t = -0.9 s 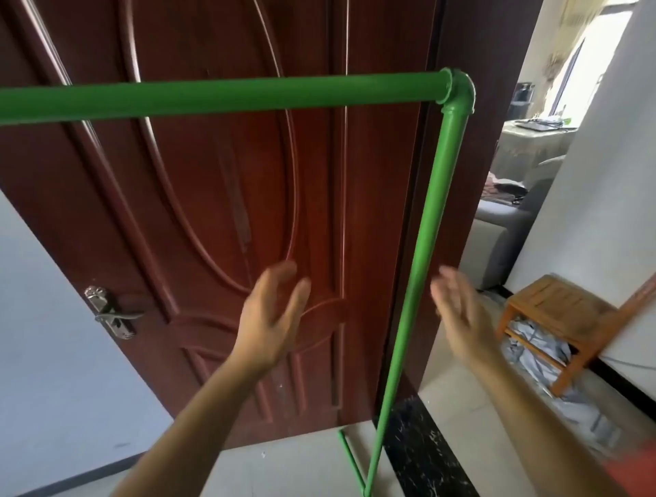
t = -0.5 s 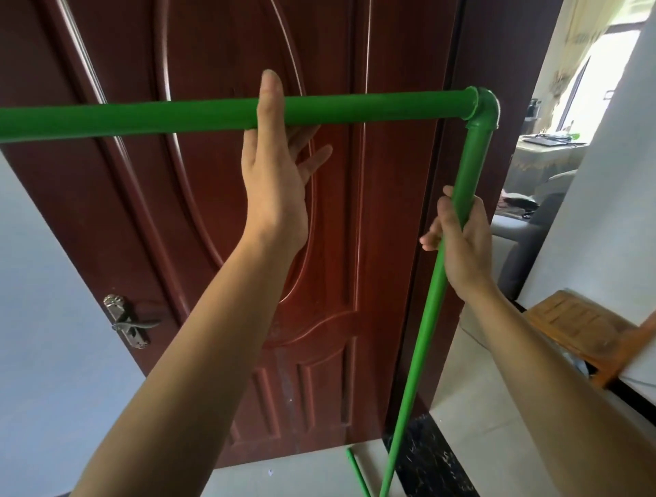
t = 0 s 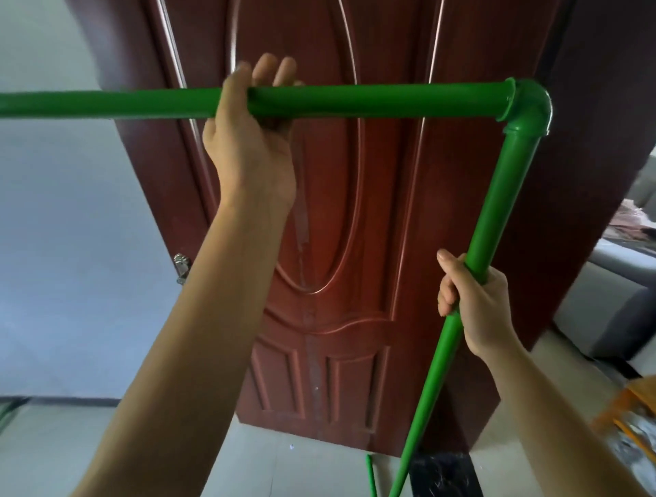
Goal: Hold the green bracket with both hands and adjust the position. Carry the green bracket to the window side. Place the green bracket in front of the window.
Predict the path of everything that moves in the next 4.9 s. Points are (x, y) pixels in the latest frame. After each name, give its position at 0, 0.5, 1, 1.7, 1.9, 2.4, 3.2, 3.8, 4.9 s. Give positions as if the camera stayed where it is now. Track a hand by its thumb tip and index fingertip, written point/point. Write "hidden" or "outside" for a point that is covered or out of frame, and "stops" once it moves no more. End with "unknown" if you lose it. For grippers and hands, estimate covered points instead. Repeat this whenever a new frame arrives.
green pipe bracket rack: (328, 100) (259, 90) outside outside outside outside outside outside outside
left hand: (259, 74)/(259, 72) (170, 64)/(159, 65) outside outside outside outside outside outside outside
right hand: (437, 253)/(452, 285) (393, 271)/(425, 298) (211, 264)/(229, 295) outside/(16, 301) outside/(7, 281) outside outside outside outside

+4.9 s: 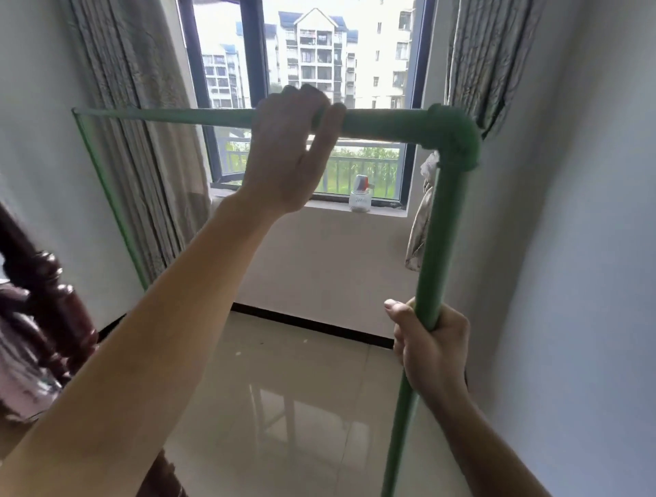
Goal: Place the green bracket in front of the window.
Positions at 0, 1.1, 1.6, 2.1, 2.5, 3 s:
green pipe bracket rack: (354, 123) (367, 114) (382, 114) (394, 116) (402, 115) (396, 117)
left hand: (328, 102)/(321, 129) (365, 116)/(357, 109) (381, 114)/(369, 112) (395, 116)/(383, 115) (406, 113)/(396, 113) (394, 118)/(387, 116)
right hand: (388, 304)/(413, 337) (396, 182)/(400, 191) (402, 171)/(406, 183) (412, 168)/(417, 180) (422, 168)/(425, 178) (417, 166)/(420, 176)

